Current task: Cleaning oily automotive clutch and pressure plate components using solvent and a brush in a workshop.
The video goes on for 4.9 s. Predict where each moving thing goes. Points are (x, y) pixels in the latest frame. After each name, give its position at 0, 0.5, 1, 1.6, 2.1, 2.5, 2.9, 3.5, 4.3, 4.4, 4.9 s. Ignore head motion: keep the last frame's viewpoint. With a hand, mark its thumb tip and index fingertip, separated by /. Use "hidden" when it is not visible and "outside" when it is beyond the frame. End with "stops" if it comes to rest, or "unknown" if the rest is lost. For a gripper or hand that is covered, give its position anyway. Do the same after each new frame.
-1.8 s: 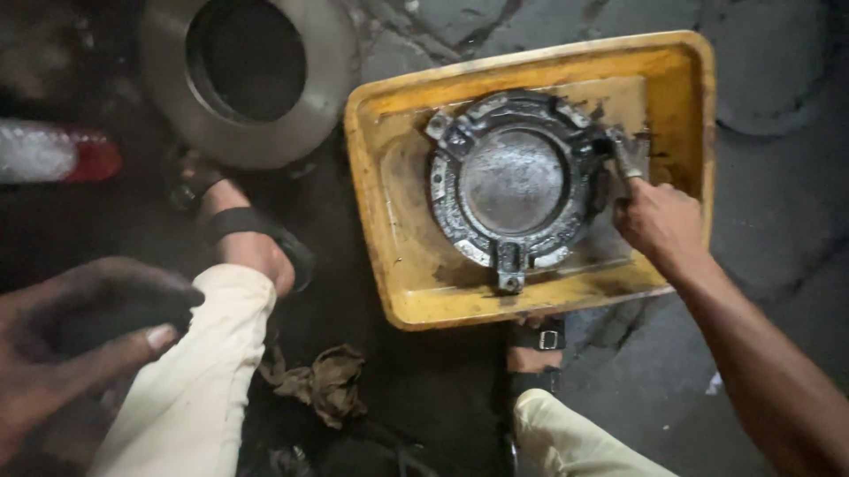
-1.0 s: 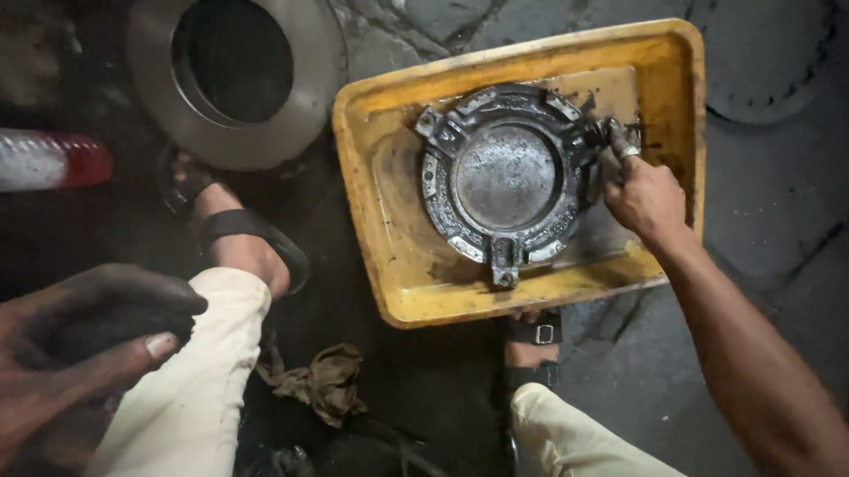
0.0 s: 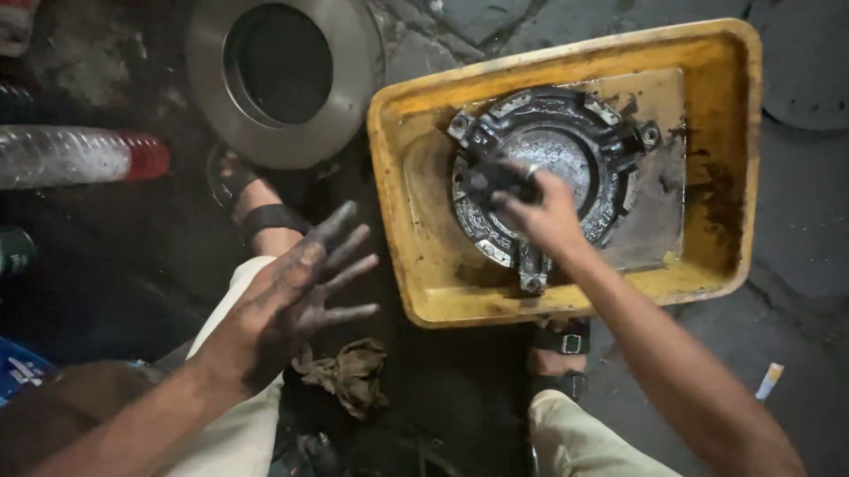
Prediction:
black oily cleaning rag: (494, 183) (482, 187) (507, 208) (523, 249) (523, 241) (506, 246) (473, 224) (527, 246) (477, 214) (478, 183) (469, 193)
left hand: (303, 259)/(348, 215) (279, 258)/(339, 229) (232, 260)/(306, 234) (221, 266)/(293, 235) (200, 262)/(275, 227) (178, 251)/(264, 220) (170, 248)/(249, 201) (174, 257)/(233, 205) (173, 282)/(247, 233) (163, 291)/(239, 249) (227, 275)/(286, 246)
right hand: (493, 200)/(490, 173) (482, 203)/(475, 180) (529, 248)/(517, 238) (557, 267)/(545, 257) (542, 252)/(517, 243) (514, 251)/(499, 241) (493, 230)/(472, 219) (543, 257)/(510, 250) (480, 230)/(471, 224) (479, 207)/(462, 193) (479, 205)/(471, 194)

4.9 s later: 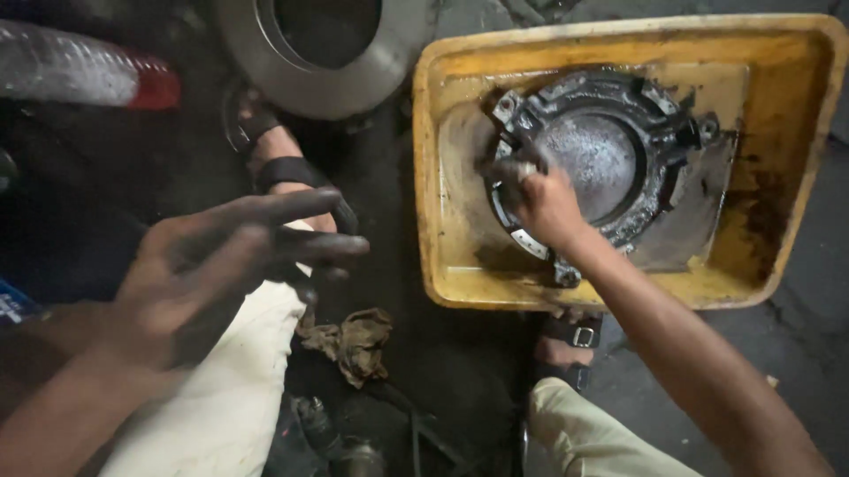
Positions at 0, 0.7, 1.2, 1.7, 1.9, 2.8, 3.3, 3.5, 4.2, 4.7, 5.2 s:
black oily cleaning rag: (505, 172) (526, 116) (519, 120) (550, 93) (542, 120) (535, 124) (525, 139) (534, 157) (581, 107) (587, 103) (539, 129)
left hand: (265, 234)/(327, 207) (510, 174)/(497, 120) (481, 171)/(480, 120) (487, 172)/(485, 174) (511, 180)/(496, 158) (501, 167)/(486, 157) (502, 174)/(488, 166) (505, 175)/(489, 162) (505, 180)/(482, 161) stops
right hand: (514, 186)/(507, 173) (533, 139)/(525, 107) (519, 158)/(509, 115) (538, 132)/(537, 116) (547, 152)/(536, 118) (537, 148)/(533, 115) (527, 175)/(527, 155) (543, 193)/(539, 179) (577, 131)/(571, 113) (581, 144)/(589, 134) (537, 159)/(535, 120)

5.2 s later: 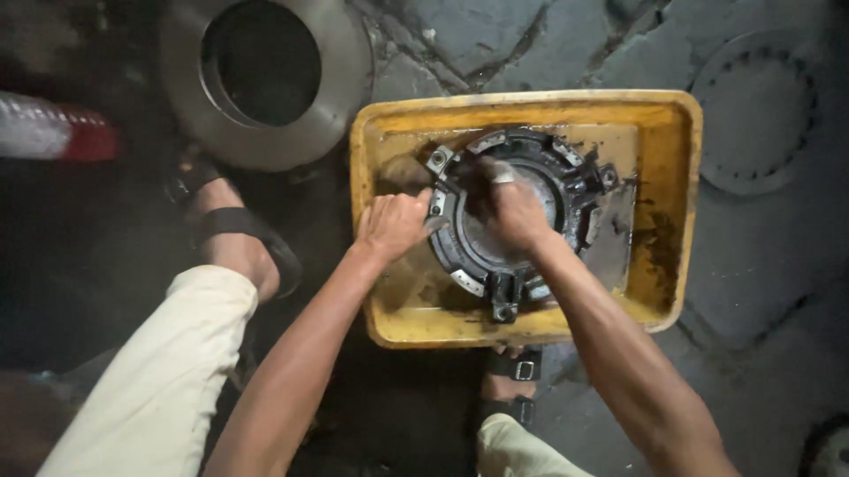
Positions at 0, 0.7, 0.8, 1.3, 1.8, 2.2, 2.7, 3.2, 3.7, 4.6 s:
black oily cleaning rag: (476, 175) (493, 161) (497, 167) (561, 164) (529, 140) (578, 177) (585, 229) (588, 223) (545, 279) (588, 241)
right hand: (476, 202)/(472, 167) (490, 192)/(486, 160) (490, 188)/(485, 161) (558, 196)/(560, 183) (531, 171)/(526, 156) (575, 212)/(572, 190) (580, 243)/(589, 217) (582, 252)/(580, 222) (548, 293)/(537, 276) (577, 275)/(581, 261)

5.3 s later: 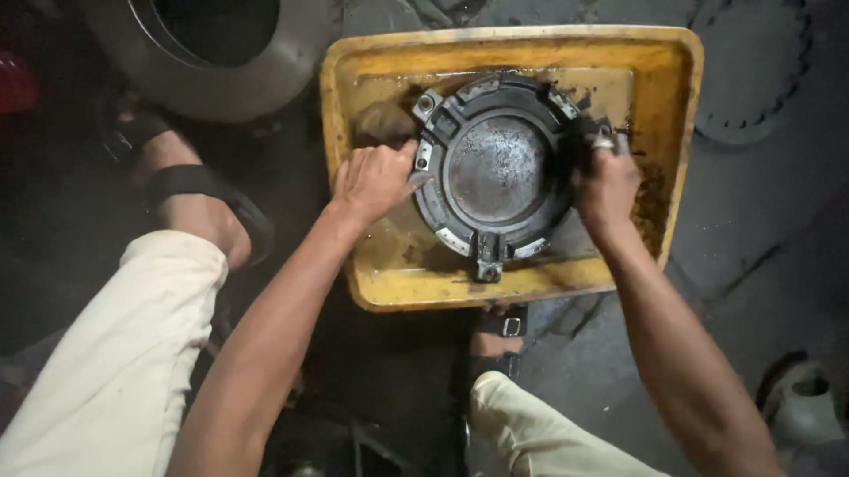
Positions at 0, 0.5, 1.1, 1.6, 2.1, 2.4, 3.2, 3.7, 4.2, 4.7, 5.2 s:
black oily cleaning rag: (584, 146) (572, 152) (571, 153) (613, 186) (495, 246) (495, 252) (491, 244) (485, 256) (558, 255) (669, 278) (640, 249)
left hand: (429, 185)/(405, 164) (428, 183)/(405, 162) (427, 183)/(407, 160) (428, 185)/(404, 159) (427, 183)/(407, 155) (428, 182)/(405, 160) (424, 183)/(401, 162) (423, 180)/(400, 161) (424, 190)/(429, 162) (562, 239)/(544, 199) (544, 214)/(541, 197)
right hand: (576, 161)/(588, 152) (561, 168)/(563, 152) (563, 178)/(566, 157) (595, 175)/(602, 180) (507, 264)/(504, 243) (489, 268)/(492, 246) (492, 255)/(494, 235) (493, 259)/(487, 244) (564, 259)/(567, 237) (688, 272)/(684, 263) (660, 238)/(653, 227)

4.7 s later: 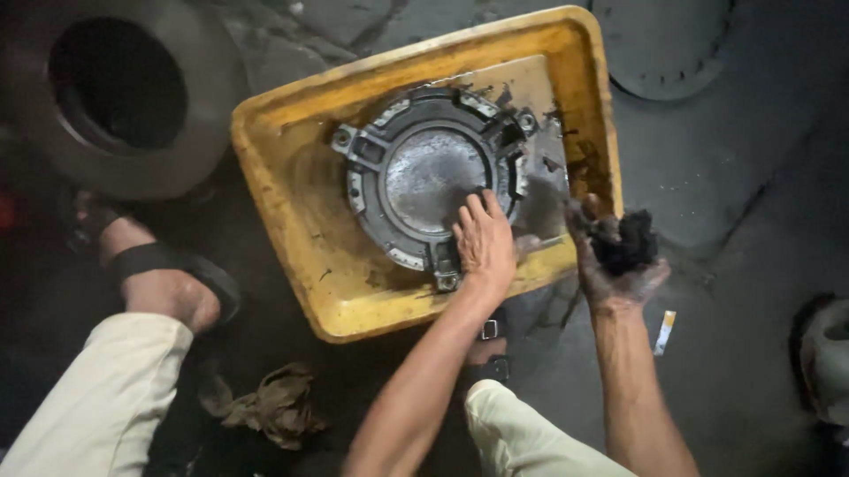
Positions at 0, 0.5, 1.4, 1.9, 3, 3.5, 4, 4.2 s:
round metal clutch cover with three lugs: (436, 179) (436, 175) (409, 194) (425, 227) (450, 229) stops
black oily cleaning rag: (625, 242) (599, 218) (517, 160) (513, 193) (489, 282) (491, 247) (557, 187) (486, 193)
left hand: (515, 228)/(486, 194) (494, 207)/(485, 192) (417, 183)/(475, 163) (383, 239)/(436, 210) (398, 214)/(434, 186) (397, 215)/(458, 189) (401, 215)/(454, 199) (400, 215)/(452, 195)
right hand: (643, 232)/(634, 224) (615, 202)/(605, 193) (490, 164)/(496, 151) (564, 211)/(530, 158) (497, 341)/(485, 293) (490, 284)/(478, 235) (612, 199)/(588, 149) (529, 199)/(530, 162)

